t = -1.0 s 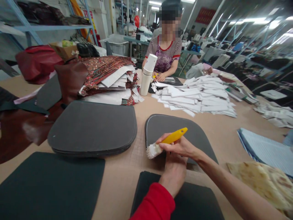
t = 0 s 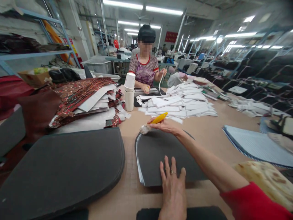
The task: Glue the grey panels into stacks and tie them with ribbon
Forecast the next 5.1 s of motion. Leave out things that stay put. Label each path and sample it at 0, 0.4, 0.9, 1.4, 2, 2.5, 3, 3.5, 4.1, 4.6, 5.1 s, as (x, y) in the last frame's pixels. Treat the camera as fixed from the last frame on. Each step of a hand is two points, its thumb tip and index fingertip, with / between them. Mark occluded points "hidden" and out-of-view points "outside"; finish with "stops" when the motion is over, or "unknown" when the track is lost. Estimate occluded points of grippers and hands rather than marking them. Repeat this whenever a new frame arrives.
yellow-handled glue brush: (155, 122) (169, 120) (196, 122) (203, 125) (220, 139) (238, 159) outside (181, 201) (247, 197) (263, 203) (257, 190)
left hand: (184, 177)/(185, 171) (184, 177)/(185, 170) (178, 179)/(184, 169) (174, 176)/(183, 168) (172, 174)/(182, 167) (175, 174)/(182, 167) (183, 178)/(184, 165) (143, 164)/(151, 151) (143, 163)/(151, 149) (178, 192)/(182, 160) (174, 191)/(180, 159)
right hand: (151, 125)/(149, 123) (165, 124)/(163, 123) (192, 125)/(188, 123) (199, 125)/(195, 124) (213, 136)/(209, 136) (229, 154)/(223, 153) (279, 208)/(267, 197) (172, 199)/(169, 194) (235, 190)/(230, 188) (254, 194)/(242, 191) (246, 184)/(238, 182)

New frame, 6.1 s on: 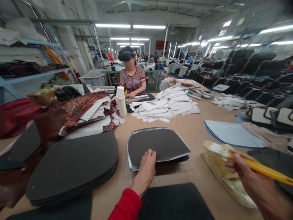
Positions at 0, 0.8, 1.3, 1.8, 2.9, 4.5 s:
yellow-handled glue brush: (245, 162) outside outside hidden outside outside
grey rounded panel: (157, 145) (174, 138) (280, 169) outside outside outside
left hand: (149, 163)/(156, 157) (136, 139)/(147, 139) outside/(164, 216) outside outside outside

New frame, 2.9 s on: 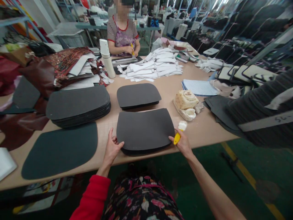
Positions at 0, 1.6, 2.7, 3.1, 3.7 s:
yellow-handled glue brush: (179, 133) (176, 132) (175, 131) (173, 130) (169, 128)
left hand: (126, 141)/(113, 128) (126, 145)/(123, 132) (125, 144)/(125, 135) (124, 144)/(124, 136) (120, 146)/(127, 137)
right hand: (169, 136)/(172, 129) (170, 137)/(171, 127) (172, 138)/(170, 126) (172, 138)/(169, 127) (162, 133)/(161, 127)

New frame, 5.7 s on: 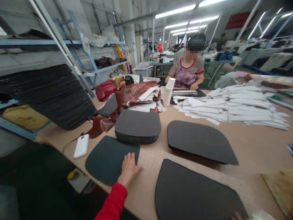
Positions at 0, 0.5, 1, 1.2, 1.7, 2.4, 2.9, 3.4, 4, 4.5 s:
yellow-handled glue brush: hidden hidden outside outside outside (206, 138) (177, 130) (183, 112) (214, 117) (242, 129)
dark green rounded panel: (112, 159) (111, 161) (110, 161) (137, 175) (192, 204) (196, 181) stops
left hand: (138, 162)/(134, 154) (130, 160)/(128, 165) (133, 160)/(131, 162) (169, 178)/(168, 179) outside/(194, 201) (202, 161)/(197, 147) (195, 155)/(196, 146) (193, 150)/(196, 144) (187, 149)/(195, 145) (184, 147)/(195, 144)

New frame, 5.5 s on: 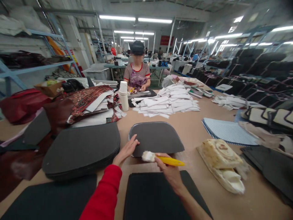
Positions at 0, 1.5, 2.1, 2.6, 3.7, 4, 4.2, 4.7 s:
yellow-handled glue brush: (163, 160) (197, 129) (148, 115) (152, 116) (188, 121) (185, 124) (192, 130) (202, 136)
left hand: (137, 140)/(136, 135) (153, 153)/(157, 151) (153, 150)/(157, 147) (152, 151)/(157, 147) stops
right hand: (157, 158)/(157, 155) (191, 126)/(188, 126) (146, 118)/(144, 117) (151, 119)/(149, 119) (183, 121)/(181, 121) (181, 123)/(180, 124) (188, 129)/(186, 130) (197, 134)/(195, 137)

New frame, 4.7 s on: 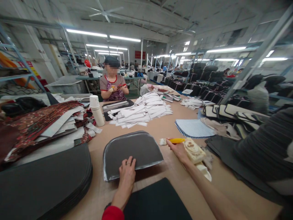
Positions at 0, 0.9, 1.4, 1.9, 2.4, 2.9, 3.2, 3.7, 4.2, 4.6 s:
yellow-handled glue brush: (173, 141) (166, 139) (218, 157) (222, 180) (210, 219) outside outside outside outside outside
grey rounded panel: (131, 153) (130, 156) (152, 138) (159, 177) outside outside outside outside outside outside
left hand: (129, 171)/(136, 160) (116, 169)/(120, 168) (97, 201)/(76, 181) outside/(104, 204) outside outside outside outside outside outside
right hand: (169, 140)/(168, 143) (162, 146)/(158, 138) (196, 158)/(197, 150) (211, 191)/(206, 161) outside/(195, 200) outside/(195, 205) outside/(193, 207) outside/(193, 207) outside/(192, 206) outside/(192, 207)

